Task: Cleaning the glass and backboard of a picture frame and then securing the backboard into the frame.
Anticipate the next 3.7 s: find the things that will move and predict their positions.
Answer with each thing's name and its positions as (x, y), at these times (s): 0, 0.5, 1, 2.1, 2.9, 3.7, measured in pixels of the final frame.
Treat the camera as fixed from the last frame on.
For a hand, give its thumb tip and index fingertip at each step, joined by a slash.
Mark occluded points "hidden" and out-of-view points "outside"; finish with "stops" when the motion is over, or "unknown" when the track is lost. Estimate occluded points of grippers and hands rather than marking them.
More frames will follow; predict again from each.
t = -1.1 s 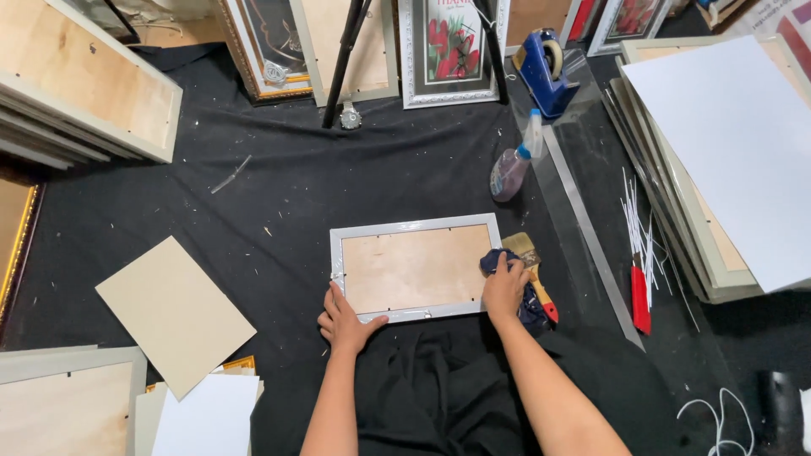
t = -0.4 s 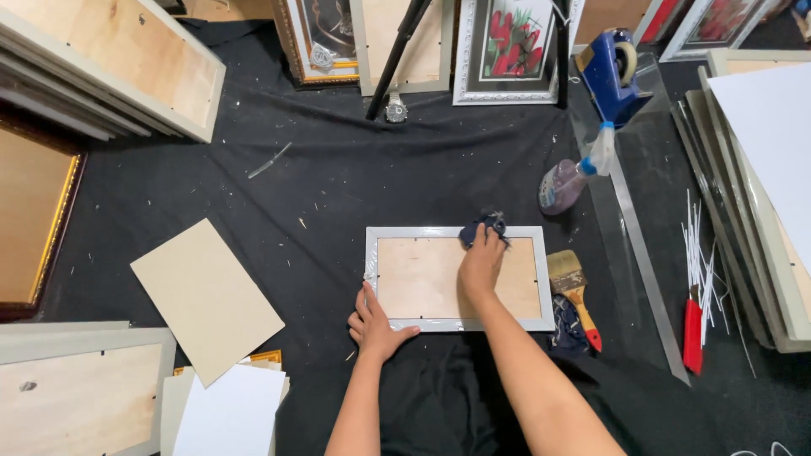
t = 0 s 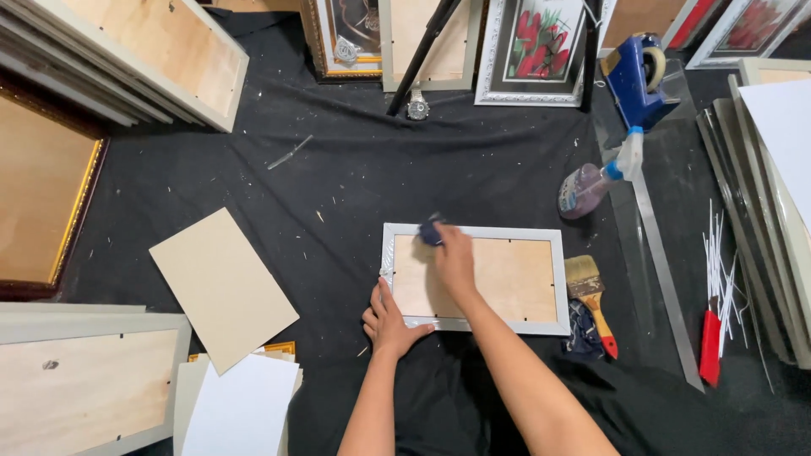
dark blue cleaning cloth: (432, 231) (409, 221) (392, 294) (537, 304) (560, 285) (530, 237)
left hand: (434, 330)/(379, 279) (427, 331)/(377, 280) (395, 320)/(365, 286) (432, 329)/(381, 286) (438, 322)/(386, 276) (436, 319)/(386, 275)
right hand: (441, 247)/(435, 223) (412, 241)/(405, 218) (403, 313)/(388, 309) (537, 325)/(535, 300) (550, 303)/(559, 279) (520, 255)/(521, 231)

